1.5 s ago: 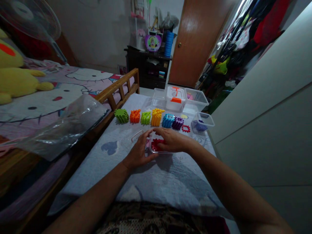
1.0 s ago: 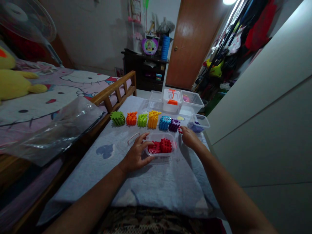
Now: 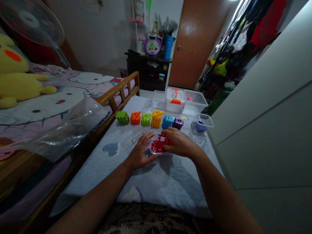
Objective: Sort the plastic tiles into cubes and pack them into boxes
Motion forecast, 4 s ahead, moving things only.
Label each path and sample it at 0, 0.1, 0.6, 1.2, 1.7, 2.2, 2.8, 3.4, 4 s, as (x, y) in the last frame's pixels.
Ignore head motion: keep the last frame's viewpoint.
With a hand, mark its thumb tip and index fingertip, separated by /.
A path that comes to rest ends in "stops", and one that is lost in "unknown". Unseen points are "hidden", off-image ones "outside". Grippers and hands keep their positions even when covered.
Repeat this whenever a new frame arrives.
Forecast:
small clear lid with pink handle: (137, 137) (137, 137) (137, 137) (137, 137) (137, 137) (141, 124) (167, 141) (166, 143) (164, 143)
bunch of red plastic tiles: (159, 146) (159, 146) (162, 145) (162, 145) (166, 145) stops
left hand: (157, 155)/(155, 135) (157, 155)/(156, 135) (157, 155)/(155, 135) (151, 153)/(152, 133) (135, 137)/(134, 136) (136, 130)/(135, 130) (163, 139)/(163, 142) (162, 141)/(162, 143) (150, 140)/(146, 129)
right hand: (164, 146)/(162, 137) (159, 147)/(158, 140) (168, 143)/(164, 140) (168, 142)/(164, 139) (178, 136)/(177, 134) (180, 136)/(178, 135) (180, 136)/(177, 138) (178, 137)/(174, 140) (176, 138)/(173, 138)

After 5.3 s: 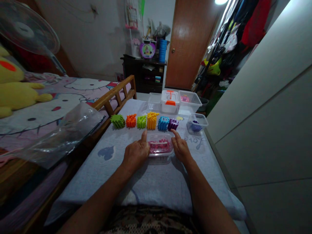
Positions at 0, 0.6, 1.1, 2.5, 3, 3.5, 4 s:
small clear box with pink latches: (159, 148) (160, 148) (160, 148) (202, 141) stops
small clear lid with pink handle: (159, 144) (160, 143) (160, 144) (203, 137) stops
bunch of red plastic tiles: (159, 146) (160, 146) (160, 147) (202, 138) stops
left hand: (148, 144)/(145, 131) (148, 144)/(145, 136) (148, 143)/(145, 136) (154, 143)/(153, 135) (154, 145)/(154, 136) (154, 146)/(155, 137) (155, 148)/(156, 138)
right hand: (172, 138)/(170, 130) (172, 137)/(168, 134) (172, 137)/(168, 134) (213, 141)/(214, 147) (212, 143)/(212, 149) (212, 144)/(216, 149) unknown

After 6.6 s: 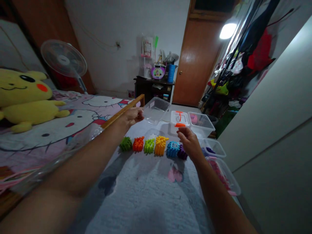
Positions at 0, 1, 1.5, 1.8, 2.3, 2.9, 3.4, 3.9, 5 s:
clear rectangular lid: hidden (169, 191) (162, 181) (131, 171) (134, 181) (131, 189) hidden hidden hidden
stack of purple tiles: (182, 150) (182, 150) (182, 150) (182, 150) (182, 150) (182, 150) (185, 151) (183, 150) (158, 184)
right hand: (179, 132)/(178, 130) (193, 185)/(193, 185) (188, 187)/(187, 187) (192, 186)/(190, 181) (191, 185)/(191, 176) (187, 185)/(188, 177) (188, 155)/(188, 144) (185, 155)/(182, 137) (161, 193)/(156, 177)

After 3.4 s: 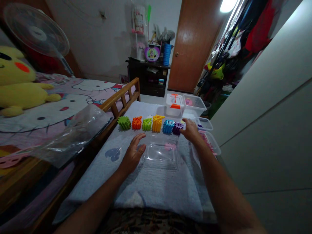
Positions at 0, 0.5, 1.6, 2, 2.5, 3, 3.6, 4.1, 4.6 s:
stack of purple tiles: (178, 127) (177, 127) (156, 150) (152, 151) stops
stack of purple tiles: (177, 132) (177, 132) (177, 132) (177, 132) (176, 130) (176, 129) (175, 129) (175, 129) (181, 124)
left hand: (144, 145)/(145, 136) (150, 152)/(150, 139) (158, 162)/(150, 138) (157, 160)/(151, 138) stops
right hand: (181, 130)/(181, 121) (179, 131)/(176, 117) (158, 157)/(153, 147) (152, 156)/(148, 146) (165, 135)/(162, 129) (177, 134)/(175, 120) (175, 133)/(175, 120) (176, 134)/(174, 121) (181, 131)/(180, 117)

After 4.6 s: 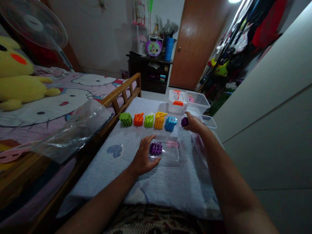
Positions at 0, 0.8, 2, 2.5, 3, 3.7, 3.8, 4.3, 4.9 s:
stack of purple tiles: (185, 122) (167, 150) (168, 149) (169, 150) (169, 150) (168, 150) (169, 149) (174, 151) (172, 151)
left hand: (159, 156)/(156, 137) (161, 157)/(158, 137) (160, 157)/(158, 138) (160, 157)/(158, 138) (160, 157)/(158, 138) (160, 157)/(158, 138) (161, 157)/(157, 138) (135, 142)/(130, 129) (140, 155)/(131, 138)
right hand: (184, 129)/(183, 114) (166, 155)/(165, 147) (170, 155)/(168, 146) (174, 154)/(171, 145) (174, 153)/(171, 147) (170, 154)/(167, 146) (171, 154)/(167, 144) (191, 146)/(186, 141) (181, 152)/(173, 146)

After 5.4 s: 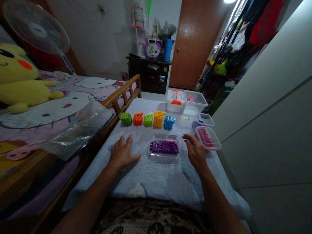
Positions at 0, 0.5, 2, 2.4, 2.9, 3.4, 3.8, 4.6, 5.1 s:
clear rectangular container: (164, 150) (164, 150) (164, 150) (164, 150) (164, 149) (166, 151) (166, 153) (176, 151) (178, 150)
clear rectangular lid: (135, 151) (134, 139) (164, 148) (166, 148) (165, 148) (167, 149) (167, 152) (176, 149) (178, 147)
stack of purple tiles: (156, 147) (156, 147) (156, 147) (156, 147) (156, 147) (159, 151) (161, 154) (175, 154) (177, 154)
stack of purple tiles: (171, 148) (171, 148) (171, 148) (171, 148) (172, 147) (172, 147) (172, 147) (178, 143) (179, 143)
left hand: (138, 154)/(131, 136) (133, 149)/(129, 127) (148, 149)/(153, 145) (149, 157)/(154, 148) (151, 142)/(147, 137) (156, 151)/(151, 152) (149, 144)/(145, 146) (169, 151)/(163, 151) (169, 151)/(167, 147)
right hand: (187, 141)/(183, 137) (191, 138)/(188, 136) (189, 143)/(182, 135) (182, 144)/(180, 137) (182, 143)/(184, 141) (183, 140)/(184, 139) (190, 147)/(191, 146) (190, 156)/(191, 152) (189, 154)/(190, 147)

